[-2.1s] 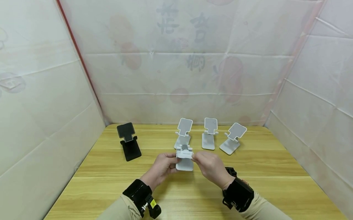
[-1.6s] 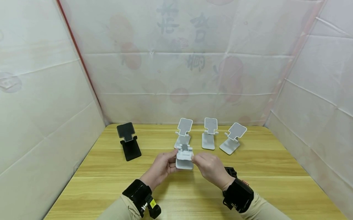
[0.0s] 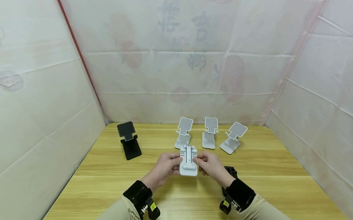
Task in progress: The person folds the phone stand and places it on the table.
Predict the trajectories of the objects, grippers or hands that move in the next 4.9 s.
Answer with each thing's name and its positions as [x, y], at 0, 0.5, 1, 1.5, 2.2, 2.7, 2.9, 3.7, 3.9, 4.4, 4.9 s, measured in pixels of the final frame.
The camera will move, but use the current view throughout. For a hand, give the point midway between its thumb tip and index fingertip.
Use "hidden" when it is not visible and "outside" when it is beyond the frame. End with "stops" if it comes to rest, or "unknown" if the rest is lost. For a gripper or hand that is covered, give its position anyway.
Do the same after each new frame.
white folding phone stand: [189, 161] [190, 163] [197, 163] [200, 174] [200, 180] stops
left hand: [182, 160] [184, 161] [175, 161] [165, 171] [159, 179] stops
right hand: [192, 162] [194, 165] [201, 164] [205, 175] [204, 182] [205, 180] [208, 173] [239, 144] [242, 140] [243, 135] [239, 137]

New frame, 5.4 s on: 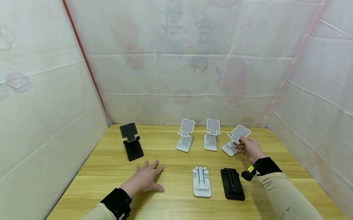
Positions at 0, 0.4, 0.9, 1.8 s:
white folding phone stand: [236, 141] [236, 143] [235, 141] [211, 142]
right hand: [238, 140] [240, 141] [239, 138] [215, 139]

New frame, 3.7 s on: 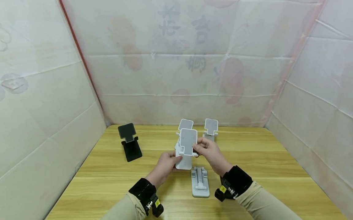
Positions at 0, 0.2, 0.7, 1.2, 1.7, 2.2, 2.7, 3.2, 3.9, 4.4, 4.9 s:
white folding phone stand: [186, 150] [186, 150] [187, 152] [187, 152] [187, 153] [187, 155] [188, 157] [189, 157] [187, 157] [186, 158] [185, 159]

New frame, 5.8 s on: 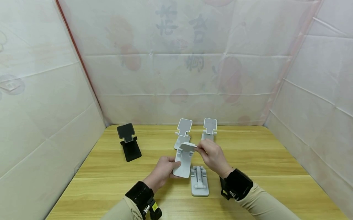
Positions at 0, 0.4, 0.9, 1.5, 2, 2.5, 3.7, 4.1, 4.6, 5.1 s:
left hand: [179, 164] [179, 164] [179, 164] [179, 165] [179, 164] [177, 162] [178, 156] stops
right hand: [194, 151] [194, 152] [192, 155] [190, 159] [190, 163] [191, 163] [190, 167] [187, 169] [190, 158] [188, 162]

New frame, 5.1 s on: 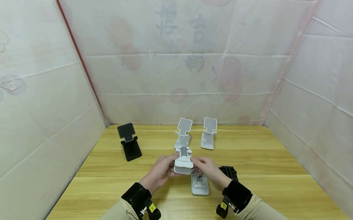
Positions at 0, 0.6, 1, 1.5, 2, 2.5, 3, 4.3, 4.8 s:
white folding phone stand: [184, 161] [184, 162] [185, 163] [184, 162] [180, 161] [167, 171] [165, 173] [165, 176] [165, 176]
left hand: [179, 158] [180, 160] [180, 160] [179, 160] [175, 159] [162, 169] [161, 172] [135, 155] [121, 142]
right hand: [188, 162] [188, 165] [188, 166] [188, 166] [189, 163] [215, 153] [236, 157] [242, 162] [242, 163]

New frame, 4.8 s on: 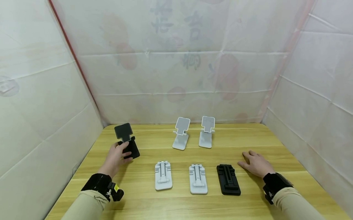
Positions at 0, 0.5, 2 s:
black folding phone stand: [127, 142] [127, 142] [146, 142]
left hand: [118, 142] [119, 136] [136, 133]

